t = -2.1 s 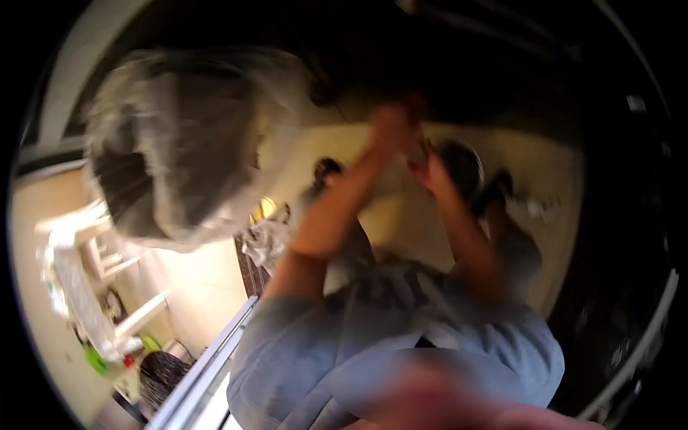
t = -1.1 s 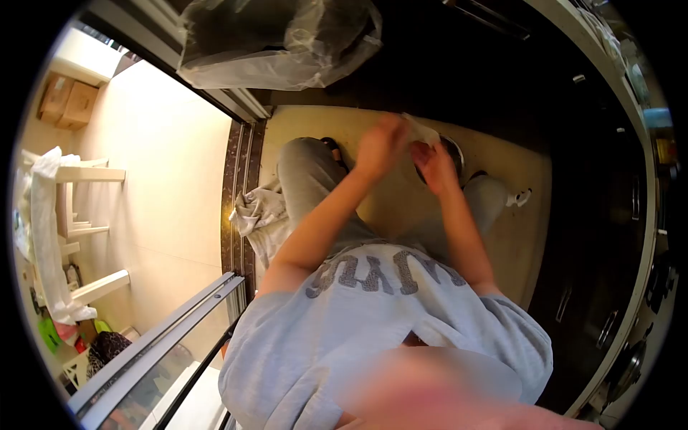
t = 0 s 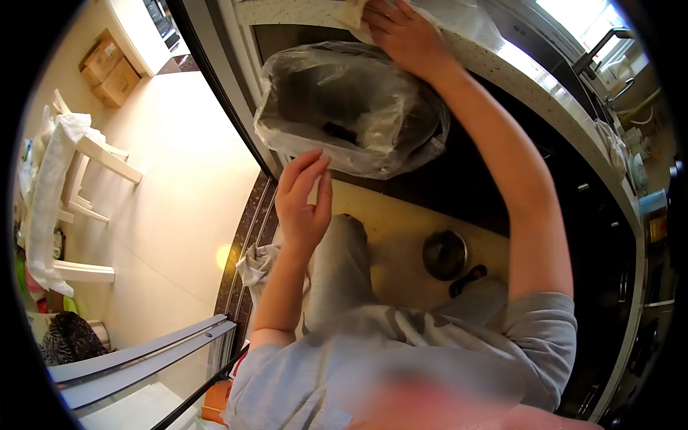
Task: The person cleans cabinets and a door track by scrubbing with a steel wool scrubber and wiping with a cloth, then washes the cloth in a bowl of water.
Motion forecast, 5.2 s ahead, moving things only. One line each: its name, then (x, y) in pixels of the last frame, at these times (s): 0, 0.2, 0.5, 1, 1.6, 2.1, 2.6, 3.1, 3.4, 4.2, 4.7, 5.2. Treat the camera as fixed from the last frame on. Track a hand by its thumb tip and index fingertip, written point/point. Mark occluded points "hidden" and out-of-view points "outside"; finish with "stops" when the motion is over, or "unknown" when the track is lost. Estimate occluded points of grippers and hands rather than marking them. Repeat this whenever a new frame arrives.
beige cleaning cloth: (357, 15) (365, 21) (343, 24) (286, 27) (389, 47) (346, 54) (372, 58) (426, 94) (413, 104) (357, 212) (338, 245) (402, 232)
gray trash bin with clear plastic liner: (349, 107) (349, 107) (349, 107) (349, 107) (348, 112) (333, 113) (346, 116) (339, 113) (322, 130) (307, 235) (291, 251) (313, 209)
left hand: (318, 174)/(322, 162) (291, 180)/(290, 168) (268, 185)/(268, 172) (294, 67)/(285, 48) (302, 101)/(302, 99) (289, 122)/(289, 109) (279, 132)/(240, 118) (279, 141)/(308, 130) (274, 167)/(301, 153) (260, 239)/(277, 234) (281, 269)/(281, 272) (301, 222)/(301, 229)
right hand: (388, 41)/(377, 23) (384, 36)/(369, 23) (377, 34)/(358, 22) (316, 35)/(298, 29) (418, 65)/(401, 51) (369, 72)/(349, 57) (393, 77)/(378, 61) (403, 98)/(415, 85) (388, 128)/(407, 104) (355, 227)/(351, 212) (336, 252)/(336, 239) (402, 229)/(405, 222)

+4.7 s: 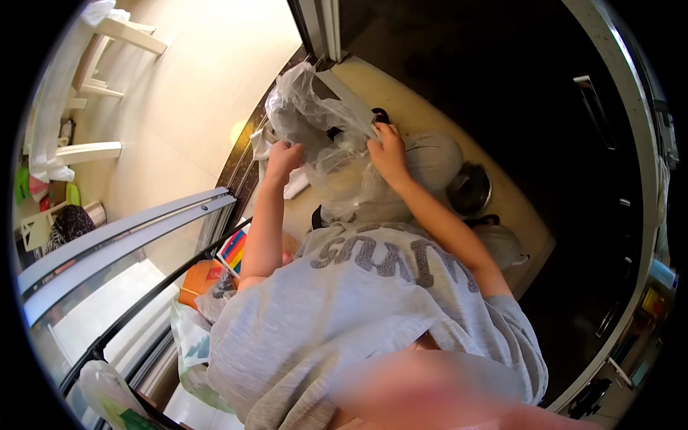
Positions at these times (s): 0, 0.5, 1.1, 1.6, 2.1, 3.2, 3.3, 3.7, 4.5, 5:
beige cleaning cloth: (375, 130) (450, 141) (472, 140) (424, 69) outside outside outside outside outside outside
gray trash bin with clear plastic liner: (320, 124) (352, 93) (345, 87) stops
left hand: (303, 142)/(301, 146) (334, 103)/(333, 109) (330, 99)/(307, 103) (417, 69)/(421, 55) outside outside outside outside outside outside
right hand: (372, 137)/(375, 123) (452, 137)/(455, 133) (489, 138)/(484, 133) (457, 118)/(466, 87) (491, 182)/(495, 167) (458, 200)/(457, 199) (462, 198)/(464, 196) (460, 191)/(469, 184) (452, 198)/(461, 193) (453, 192)/(462, 189)

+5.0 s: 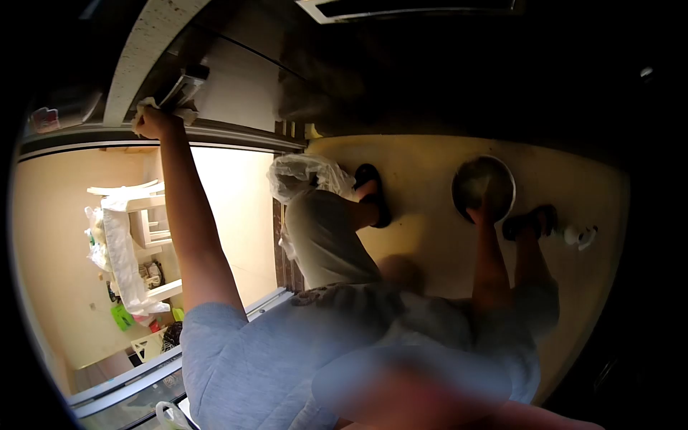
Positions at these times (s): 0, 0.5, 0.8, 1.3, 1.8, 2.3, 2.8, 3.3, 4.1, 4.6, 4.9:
beige cleaning cloth: (157, 112) (160, 108) (155, 104) (152, 113) (150, 112) (312, 133) (269, 138) (252, 140) (240, 141) (256, 135) (249, 157)
steel wool scrubber: hidden hidden hidden hidden (445, 160) (171, 100) (163, 104) (142, 123) (143, 123) (215, 122) (288, 128)
left hand: (145, 102)/(144, 104) (148, 104)/(144, 104) (150, 100)/(144, 105) (149, 103)/(144, 108) (146, 113)/(146, 112) (295, 120)/(303, 117) (260, 124)/(263, 124) (239, 130)/(246, 125) (230, 131)/(232, 131) (244, 129)/(248, 124) (236, 156)/(243, 153)
right hand: (467, 206)/(479, 194) (475, 193)/(490, 183) (481, 197)/(492, 188) (481, 191)/(491, 177) (443, 167)/(455, 147) (180, 101)/(156, 94) (170, 105)/(150, 98) (146, 124)/(132, 123) (155, 121)/(137, 124) (145, 138)/(137, 141) (300, 124)/(269, 121)

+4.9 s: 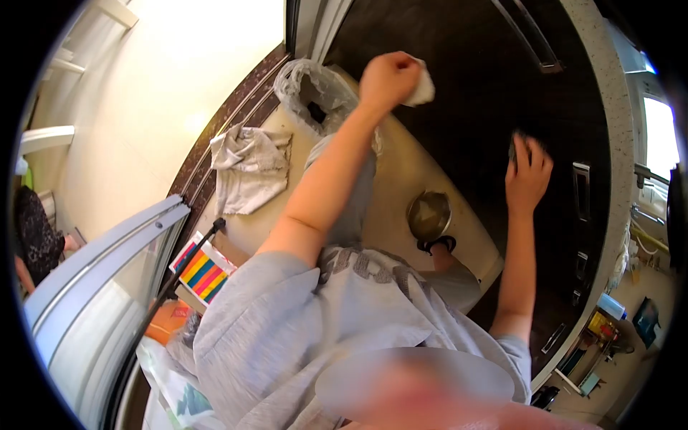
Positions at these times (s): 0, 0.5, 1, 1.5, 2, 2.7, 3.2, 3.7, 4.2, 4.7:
beige cleaning cloth: (420, 84) (317, 124) (256, 138) (368, 41) (444, 60) (433, 64) (443, 76) (450, 85) (451, 87) (460, 81)
gray trash bin with clear plastic liner: (319, 99) (324, 108) (275, 144) (296, 125) stops
steel wool scrubber: (514, 154) (473, 235) (486, 195) outside outside (547, 57) (568, 84) (584, 90) (564, 75) (515, 90)
left hand: (409, 65)/(406, 67) (313, 121)/(304, 128) (257, 140)/(245, 137) (353, 10)/(365, 22) (437, 42)/(447, 44) (425, 44)/(434, 45) (440, 55)/(448, 56) (447, 66)/(455, 68) (447, 64)/(456, 67) (453, 61)/(461, 63)
right hand: (516, 158)/(517, 138) (469, 236)/(477, 225) (484, 199)/(497, 185) outside outside (528, 64)/(525, 42) (563, 96)/(570, 72) (574, 97)/(587, 81) (556, 87)/(573, 67) (510, 94)/(522, 74)

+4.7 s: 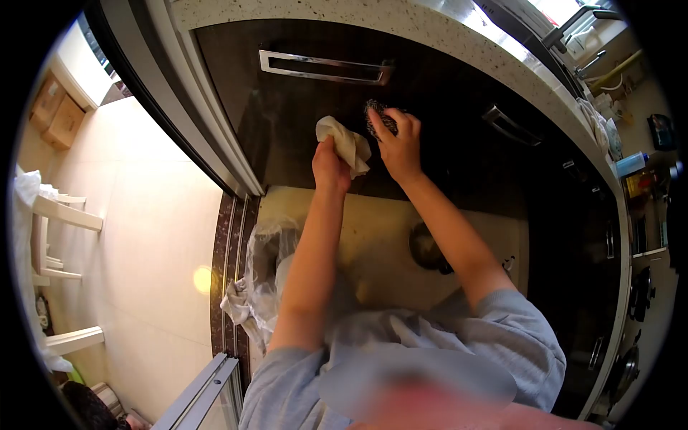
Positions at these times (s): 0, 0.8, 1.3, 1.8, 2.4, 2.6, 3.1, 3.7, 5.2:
beige cleaning cloth: (346, 145) (341, 143) (337, 146) (336, 147) (337, 147) (328, 147) (324, 139) (309, 138) (334, 142)
steel wool scrubber: (378, 119) (389, 88) (360, 80) (258, 55) (248, 65) (306, 80) (261, 65) (276, 74) (332, 66)
left hand: (328, 135)/(337, 129) (322, 133)/(332, 128) (320, 136)/(329, 130) (317, 136)/(325, 131) (319, 134)/(328, 129) (311, 137)/(320, 131) (308, 131)/(317, 125) (292, 131)/(301, 125) (315, 130)/(323, 124)
right hand: (381, 124)/(369, 105) (378, 97)/(361, 87) (357, 96)/(341, 87) (280, 78)/(254, 67) (270, 83)/(254, 75) (305, 94)/(287, 85) (270, 86)/(245, 78) (275, 92)/(253, 84) (339, 68)/(321, 55)

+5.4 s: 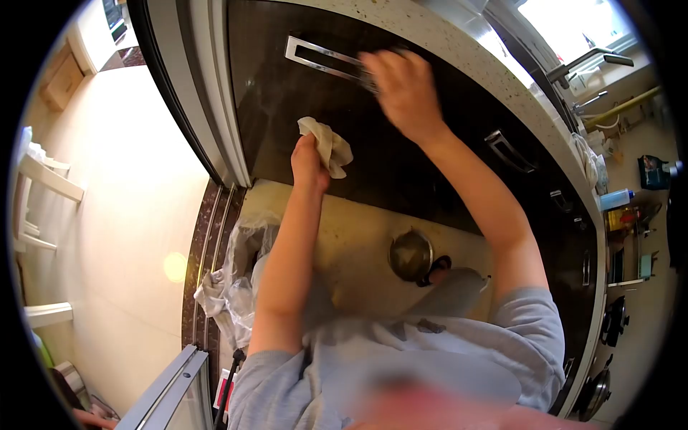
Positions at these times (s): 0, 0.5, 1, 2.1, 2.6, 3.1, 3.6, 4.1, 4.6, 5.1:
beige cleaning cloth: (327, 146) (321, 146) (337, 150) (355, 161) (365, 165) (421, 255) (387, 213) (391, 237) (384, 191) (368, 183)
steel wool scrubber: (373, 72) (299, 72) (395, 73) (406, 55) (387, 46) (363, 164) (384, 218) (401, 204) (446, 87) (420, 91)
left hand: (313, 133)/(321, 128) (309, 132)/(316, 126) (323, 134)/(332, 130) (340, 144)/(350, 143) (358, 152)/(367, 150) (426, 224)/(429, 228) (396, 192)/(394, 193) (407, 206)/(392, 205) (374, 160)/(380, 166) (354, 153)/(363, 158)
right hand: (366, 77)/(351, 54) (325, 76)/(311, 56) (404, 84)/(404, 62) (415, 76)/(404, 64) (391, 69)/(378, 57) (368, 177)/(362, 174) (385, 204)/(384, 201) (413, 216)/(402, 209) (437, 108)/(448, 89) (421, 108)/(420, 89)

